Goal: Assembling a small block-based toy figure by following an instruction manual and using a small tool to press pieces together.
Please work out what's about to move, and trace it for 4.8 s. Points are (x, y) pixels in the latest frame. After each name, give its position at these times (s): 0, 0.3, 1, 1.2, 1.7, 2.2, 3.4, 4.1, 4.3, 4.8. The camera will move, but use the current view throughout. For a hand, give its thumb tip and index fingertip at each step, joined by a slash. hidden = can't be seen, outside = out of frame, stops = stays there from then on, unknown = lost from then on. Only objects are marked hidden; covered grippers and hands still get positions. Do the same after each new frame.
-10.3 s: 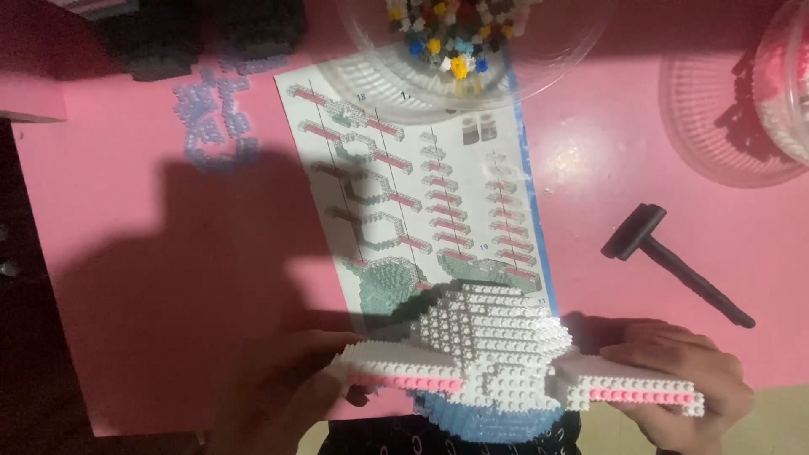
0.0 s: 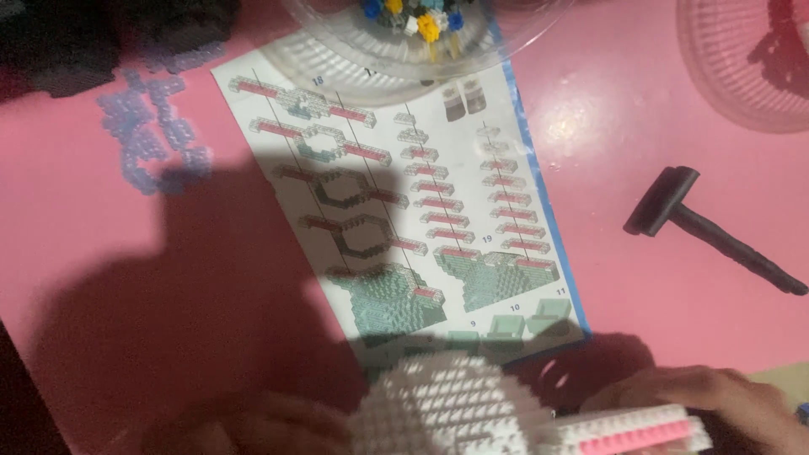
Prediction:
white and blue block figure with pink ears: (458, 415) (467, 357) (478, 315) (477, 314) (467, 316) stops
right hand: outside/(618, 396) (625, 395)/(633, 340) (607, 379)/(615, 350) (597, 390)/(612, 341) (594, 373)/(707, 310) (685, 341)/(695, 312) unknown

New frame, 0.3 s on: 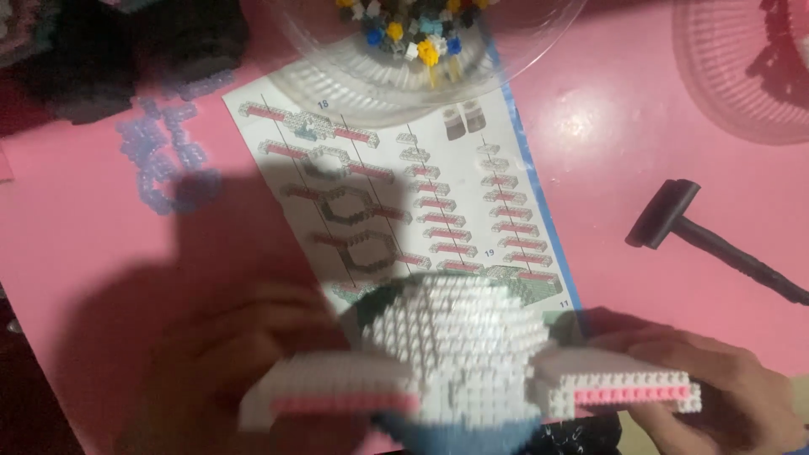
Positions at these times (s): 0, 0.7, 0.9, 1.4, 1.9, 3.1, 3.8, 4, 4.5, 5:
white and blue block figure with pink ears: (465, 367) (475, 325) (474, 323) (462, 327) stops
right hand: (621, 404)/(629, 349) (607, 387)/(615, 358) (599, 398)/(613, 349) (589, 382)/(700, 319) (676, 350)/(687, 321) unknown

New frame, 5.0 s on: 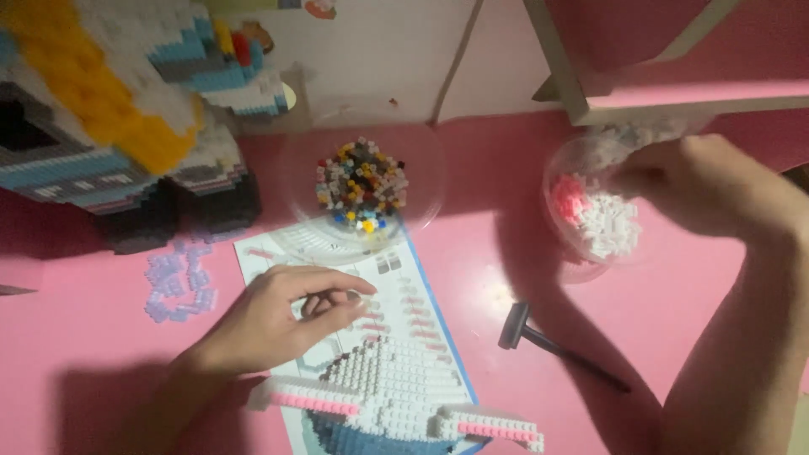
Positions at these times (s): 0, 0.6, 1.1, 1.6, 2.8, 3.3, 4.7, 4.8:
small white brick: hidden hidden hidden hidden hidden (453, 291) (396, 284) (416, 280)
left hand: (357, 308)/(372, 296) (359, 301)/(364, 306) (359, 299)/(361, 306) (358, 298)/(360, 301) (356, 299)/(356, 305) (378, 308)/(385, 317) (383, 287)/(376, 306) (387, 293)/(380, 310)
right hand: (615, 182)/(621, 208) (604, 209)/(646, 225) (611, 178)/(625, 194) (607, 234)/(600, 229) (597, 225)/(600, 223) (456, 304)/(455, 296) (406, 297)/(399, 286) (425, 286)/(419, 281)

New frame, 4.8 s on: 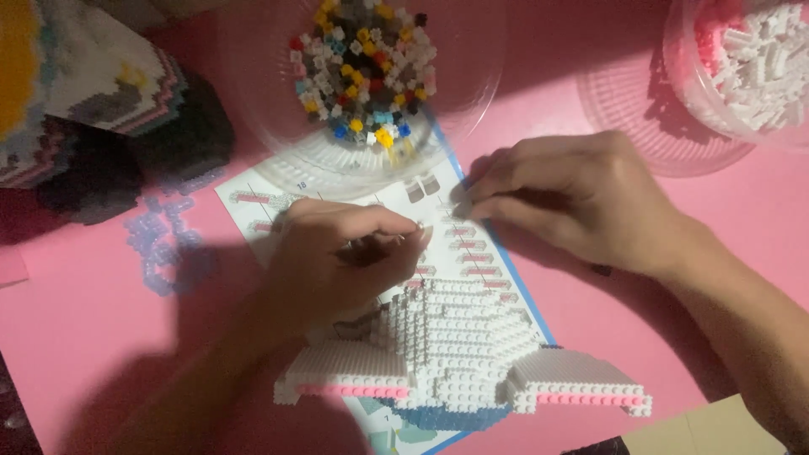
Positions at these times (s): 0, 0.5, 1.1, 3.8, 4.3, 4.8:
small white brick: (460, 206) (468, 186) (472, 203) (497, 198) stops
left hand: (421, 234)/(414, 249) (418, 238)/(416, 250) (426, 239)/(427, 252) (427, 220)/(418, 221) (428, 210)/(422, 186) (418, 210)/(416, 218)
right hand: (474, 218)/(465, 208) (483, 198)/(475, 184) (477, 211)/(478, 193) unknown

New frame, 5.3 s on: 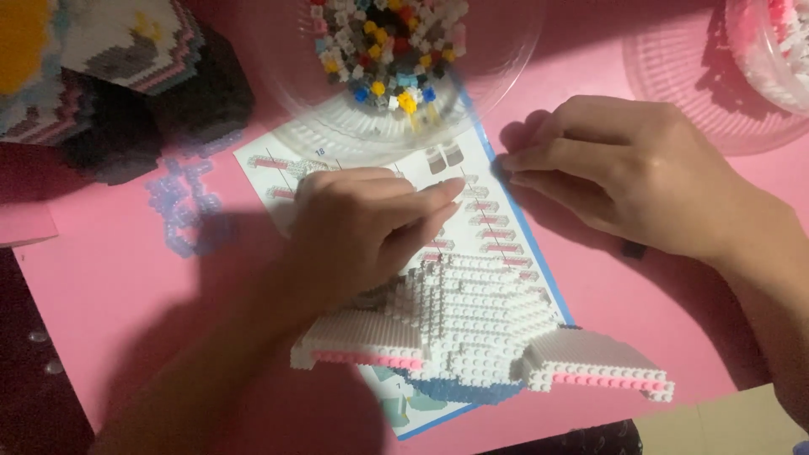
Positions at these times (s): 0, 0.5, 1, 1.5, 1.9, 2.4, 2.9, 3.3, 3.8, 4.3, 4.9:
small white brick: hidden (447, 184) (458, 196) (449, 198) (473, 187) (468, 198) stops
small white brick: (503, 166) (483, 179) (477, 179) (502, 170) (521, 162) (476, 190) (472, 194) (475, 193) stops
left hand: (453, 201)/(426, 225) (450, 205)/(450, 158) (458, 221)/(452, 184) (450, 226)/(449, 162) (444, 203)/(435, 229) (447, 212)/(460, 195) (453, 204)/(435, 215) (456, 203)/(393, 234) (458, 207)/(399, 242) (454, 211)/(429, 233) (459, 208)/(402, 239)
right hand: (520, 179)/(504, 161) (488, 197)/(497, 174) (491, 216)/(488, 177) (457, 228)/(453, 182) (521, 188)/(523, 158) (478, 215)/(472, 177) (474, 216)/(466, 177) (478, 220)/(467, 172) (476, 217)/(475, 181) (472, 219)/(476, 186) (475, 218)/(472, 177)

